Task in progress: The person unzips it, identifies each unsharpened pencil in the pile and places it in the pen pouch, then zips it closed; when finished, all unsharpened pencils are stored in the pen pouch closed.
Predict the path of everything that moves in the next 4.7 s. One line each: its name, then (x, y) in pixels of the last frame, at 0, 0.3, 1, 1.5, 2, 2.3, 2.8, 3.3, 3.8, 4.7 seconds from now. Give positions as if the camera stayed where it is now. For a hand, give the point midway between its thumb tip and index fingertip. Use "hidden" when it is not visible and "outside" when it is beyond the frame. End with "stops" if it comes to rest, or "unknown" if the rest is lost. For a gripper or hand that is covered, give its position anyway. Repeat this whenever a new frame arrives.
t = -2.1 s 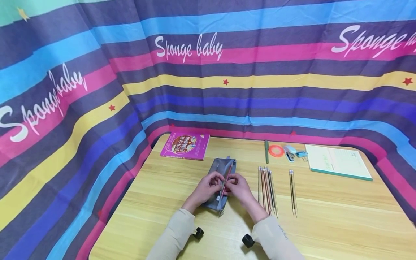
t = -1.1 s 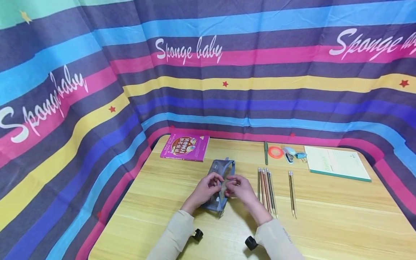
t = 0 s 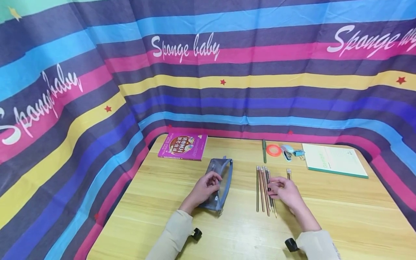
red striped unsharpened pencil: (265, 191) (265, 191) (264, 191) (264, 192) (265, 194) (266, 194) (269, 194) (269, 195) (266, 193) (247, 186)
black and gold unsharpened pencil: (257, 188) (257, 188) (257, 188) (257, 188) (257, 188) (257, 188) (253, 189) (242, 189) stops
right hand: (270, 185) (268, 185) (266, 187) (265, 188) (266, 189) (266, 191) (267, 191) (266, 191) (266, 187) (249, 181)

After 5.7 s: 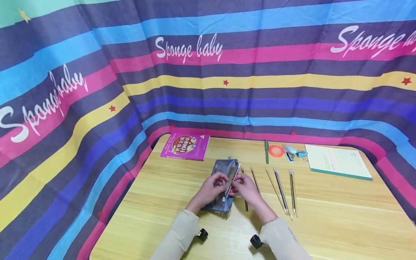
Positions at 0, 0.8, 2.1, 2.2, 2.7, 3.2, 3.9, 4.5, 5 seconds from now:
right hand: (231, 184) (228, 186) (259, 185) (258, 186) (259, 187) stops

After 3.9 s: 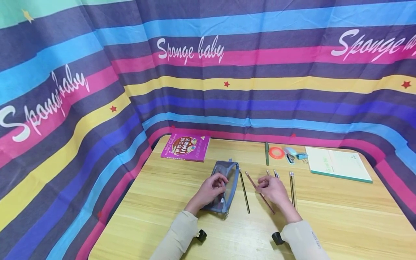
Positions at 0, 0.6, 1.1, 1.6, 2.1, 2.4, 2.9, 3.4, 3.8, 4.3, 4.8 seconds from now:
red striped unsharpened pencil: (260, 193) (261, 194) (262, 193) (251, 193) (241, 186) (237, 184) (233, 185) (231, 185) (230, 186) hidden hidden
right hand: (258, 189) (259, 192) (260, 190) (253, 184) (243, 182) (238, 182) (233, 185) (230, 188) (229, 188) (230, 187) (237, 182)

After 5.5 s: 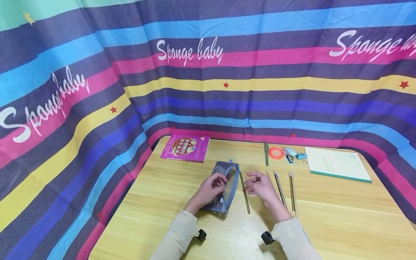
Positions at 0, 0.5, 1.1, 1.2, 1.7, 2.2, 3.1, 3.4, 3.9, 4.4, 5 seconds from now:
right hand: (247, 180) (246, 184) (244, 185) (244, 185) (243, 188) (244, 187) (245, 189) (246, 189) (248, 184) (249, 183) (247, 178)

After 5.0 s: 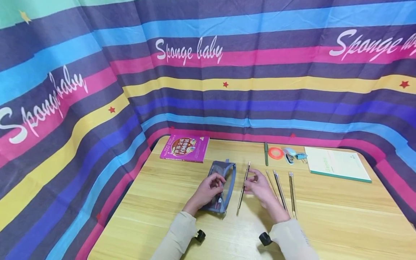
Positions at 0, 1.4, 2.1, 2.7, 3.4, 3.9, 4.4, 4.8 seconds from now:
black and gold unsharpened pencil: (243, 189) (228, 184) (228, 186) hidden hidden hidden hidden hidden
right hand: (247, 179) (230, 187) (229, 188) (228, 188) (229, 188) (232, 188) (236, 186) (237, 185)

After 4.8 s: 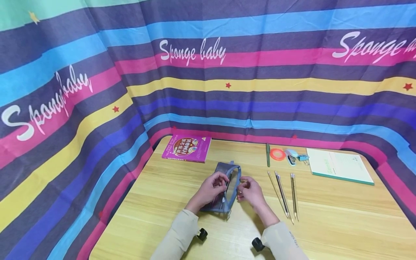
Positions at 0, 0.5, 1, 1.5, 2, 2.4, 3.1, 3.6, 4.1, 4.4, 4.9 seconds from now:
gray mesh zippered pen pouch: (223, 188) (225, 187) (230, 185) (233, 182) (238, 177) stops
left hand: (227, 186) (227, 185) (228, 201) (224, 203) (217, 189) (217, 188) (216, 186) stops
right hand: (238, 185) (241, 181) (243, 175) (246, 174) (246, 177) (233, 184) (223, 189) (220, 190) (220, 190) (220, 190) (222, 186)

